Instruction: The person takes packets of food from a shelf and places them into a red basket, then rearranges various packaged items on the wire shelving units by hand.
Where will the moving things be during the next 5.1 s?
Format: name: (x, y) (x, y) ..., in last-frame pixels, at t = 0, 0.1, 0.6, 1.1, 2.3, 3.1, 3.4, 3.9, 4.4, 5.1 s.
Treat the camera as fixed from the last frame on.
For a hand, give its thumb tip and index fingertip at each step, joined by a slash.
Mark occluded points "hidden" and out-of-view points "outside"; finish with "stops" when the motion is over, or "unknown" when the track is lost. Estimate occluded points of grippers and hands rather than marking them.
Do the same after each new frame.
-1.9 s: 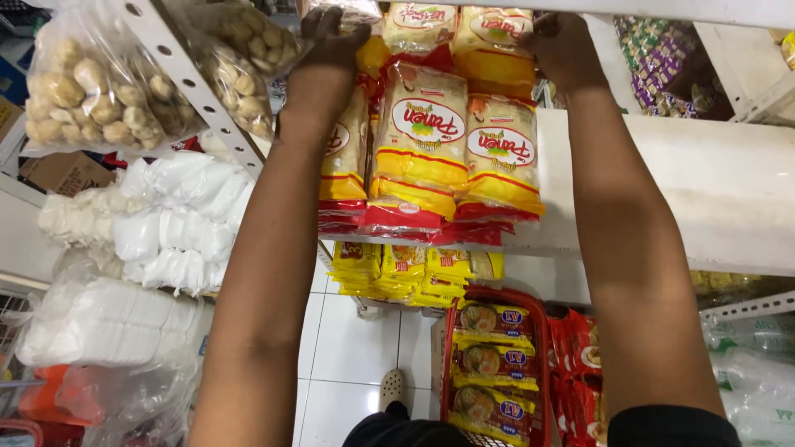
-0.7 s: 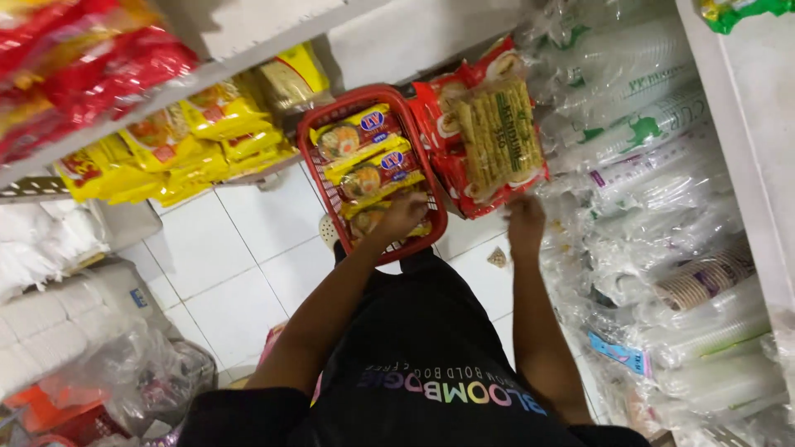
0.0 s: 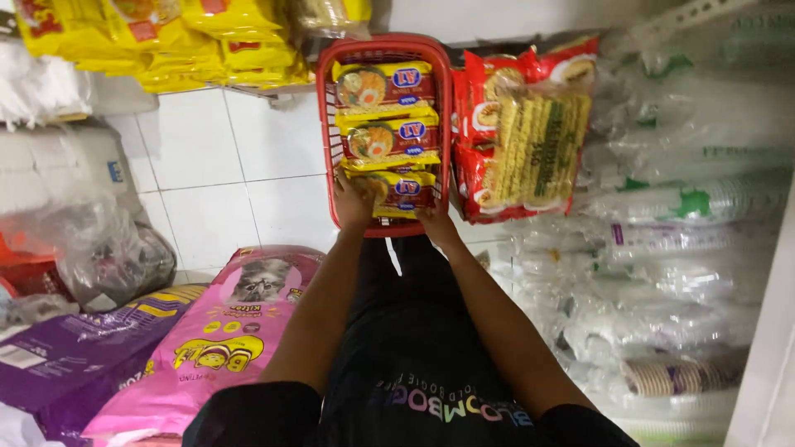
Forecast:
yellow and maroon A1 noodle packet: (393, 192) (390, 192) (376, 210) outside outside outside outside outside outside hidden
yellow and maroon A1 noodle packet: hidden hidden hidden (407, 196) (407, 196) (394, 191) (391, 191) (382, 158) outside outside
left hand: (371, 187)/(338, 168) (373, 189)/(345, 180) (344, 202)/(338, 191) (361, 50)/(363, 18) (377, 202)/(363, 180) (366, 202)/(337, 199) (382, 202)/(359, 197) (362, 243)/(304, 211) outside (361, 102)/(362, 88)
right hand: (414, 206)/(425, 193) (407, 198)/(428, 180) (429, 205)/(442, 176) (407, 47)/outside (389, 162)/(389, 167) (412, 220)/(413, 217) (414, 219)/(413, 222) (399, 218)/(415, 180) outside outside

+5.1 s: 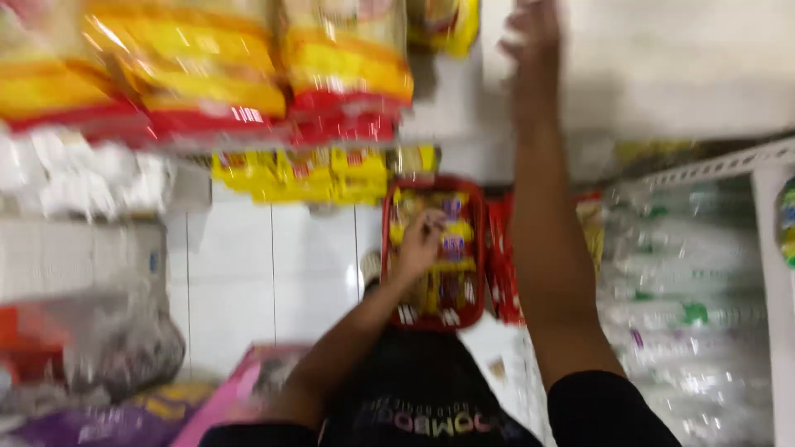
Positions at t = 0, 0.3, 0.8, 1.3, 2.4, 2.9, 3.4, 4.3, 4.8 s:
yellow and maroon A1 noodle packet: (447, 245) (425, 248) (427, 239) (459, 255) outside hidden hidden hidden (522, 7)
yellow and maroon A1 noodle packet: hidden hidden hidden hidden (480, 253) (480, 253) (405, 221) (507, 332) (633, 156)
left hand: (438, 226)/(442, 217) (407, 256)/(395, 248) (417, 239)/(393, 244) (450, 296)/(430, 270) (503, 176)/(504, 161) (407, 280)/(401, 263) (388, 238)/(367, 236) (462, 325)/(448, 302) (511, 162)/(487, 131)
right hand: (526, 5)/outside (453, 252)/(447, 247) (450, 289)/(446, 292) (480, 274)/(472, 256) outside (467, 233)/(458, 231) (432, 291)/(429, 289) (486, 300)/(479, 286) (573, 122)/(568, 86)

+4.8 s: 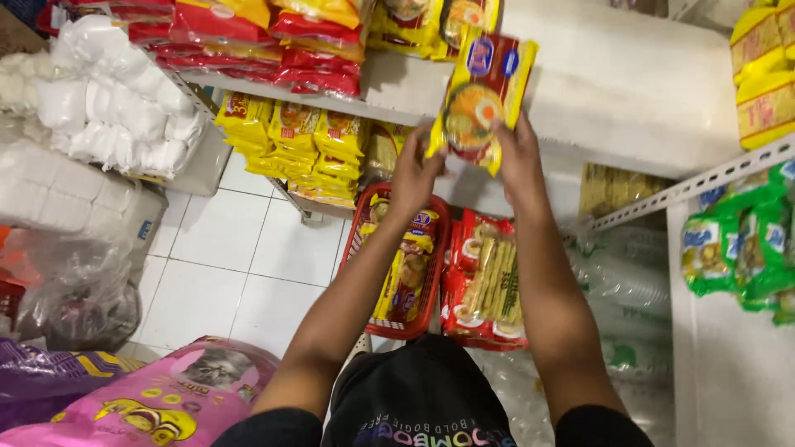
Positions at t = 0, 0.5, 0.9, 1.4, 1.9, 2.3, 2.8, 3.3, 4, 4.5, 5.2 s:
yellow and maroon A1 noodle packet: (482, 99) outside hidden hidden hidden outside outside outside hidden hidden hidden
yellow and maroon A1 noodle packet: (416, 220) (416, 220) (416, 220) (416, 220) (389, 204) (406, 254) (447, 163) outside hidden hidden hidden
yellow and maroon A1 noodle packet: (362, 270) (362, 270) (362, 270) (362, 270) (362, 270) (362, 270) hidden hidden hidden (367, 250) (377, 244)
left hand: (445, 147)/(432, 121) (425, 91)/(409, 68) (347, 221)/(345, 225) (357, 217)/(361, 221) (356, 204)/(357, 208) (365, 256)/(364, 259) (399, 196)/(403, 205) (406, 39)/(405, 35) (388, 153)/(386, 138) (369, 275)/(370, 269) (384, 264)/(378, 256)
right hand: (494, 120)/(498, 94) (469, 11)/(462, 11) (519, 74)/(513, 63) (367, 283)/(362, 286) (399, 269)/(391, 273) (413, 255)/(404, 256) (453, 159)/(469, 131) outside (471, 91)/(467, 92) (384, 281)/(399, 283) (395, 282)/(396, 281)

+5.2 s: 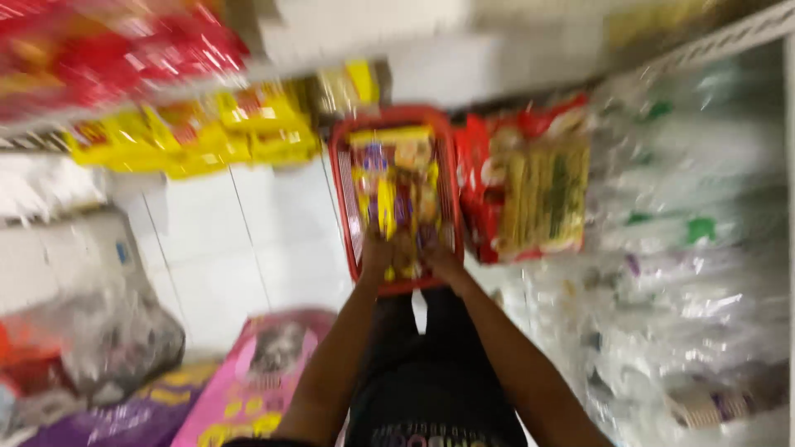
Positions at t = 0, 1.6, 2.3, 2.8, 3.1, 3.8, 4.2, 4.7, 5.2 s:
yellow and maroon A1 noodle packet: (427, 211) (427, 211) (408, 215) (405, 211) (414, 214) outside outside hidden hidden
left hand: (401, 238)/(390, 229) (371, 215)/(368, 209) (409, 254)/(387, 246) (416, 246)/(392, 234) (405, 252)/(389, 238) (461, 96)/(405, 33) outside (386, 76)/(321, 48) (406, 232)/(394, 220)
right hand: (420, 251)/(420, 245) outside (410, 247)/(407, 245) (424, 249)/(417, 249) (431, 252)/(436, 240) (552, 42)/outside outside outside (419, 227)/(415, 225)

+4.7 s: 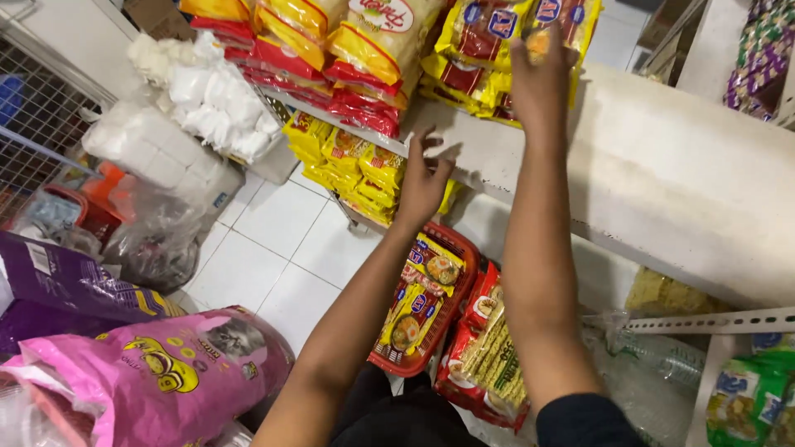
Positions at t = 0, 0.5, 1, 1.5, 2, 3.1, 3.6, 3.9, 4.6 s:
yellow and maroon A1 noodle packet: (378, 244) (378, 244) (393, 257) (401, 260) (465, 216) (573, 79) hidden hidden hidden
left hand: (449, 158)/(433, 127) (399, 276)/(399, 264) (395, 273)/(391, 258) (402, 275)/(396, 263) (445, 214)/(454, 198) (492, 133)/(493, 115) (414, 258)/(410, 264) (431, 230)/(431, 240) (412, 236)/(410, 242)
right hand: (516, 42)/(558, 21) (408, 279)/(408, 278) (407, 289)/(413, 295) (404, 293)/(409, 295) (465, 258)/(471, 249) (659, 66)/(668, 52) (426, 289)/(424, 288) (415, 303)/(410, 305) (429, 303)/(432, 300)

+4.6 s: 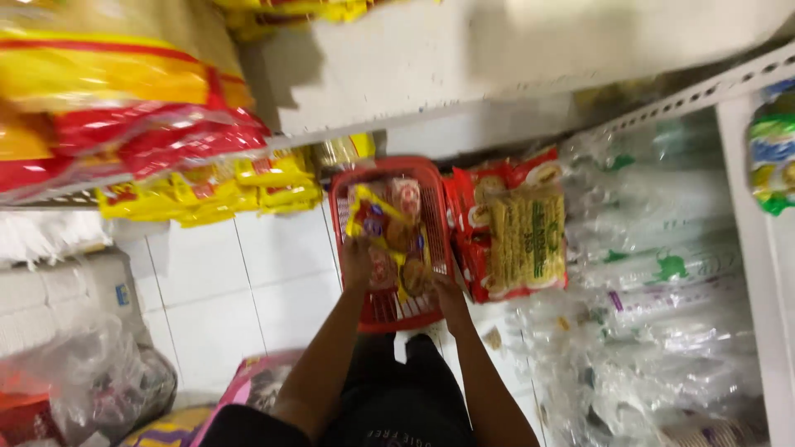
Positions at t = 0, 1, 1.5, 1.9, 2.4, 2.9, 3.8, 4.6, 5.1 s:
yellow and maroon A1 noodle packet: (383, 223) outside outside hidden hidden hidden hidden hidden hidden
yellow and maroon A1 noodle packet: (415, 267) (415, 267) (415, 267) (415, 267) (410, 267) (409, 248) outside hidden hidden
left hand: (363, 235)/(366, 241) (306, 8)/outside (363, 131)/(309, 95) (379, 240)/(380, 238) (404, 264)/(392, 260) (417, 255)/(415, 269) (510, 51)/outside (391, 178)/(387, 163) (420, 272)/(415, 269)
right hand: (434, 276)/(431, 268) outside outside (437, 214)/(429, 230) (414, 300)/(410, 301) (434, 300)/(428, 299) outside outside (532, 257)/(520, 258)

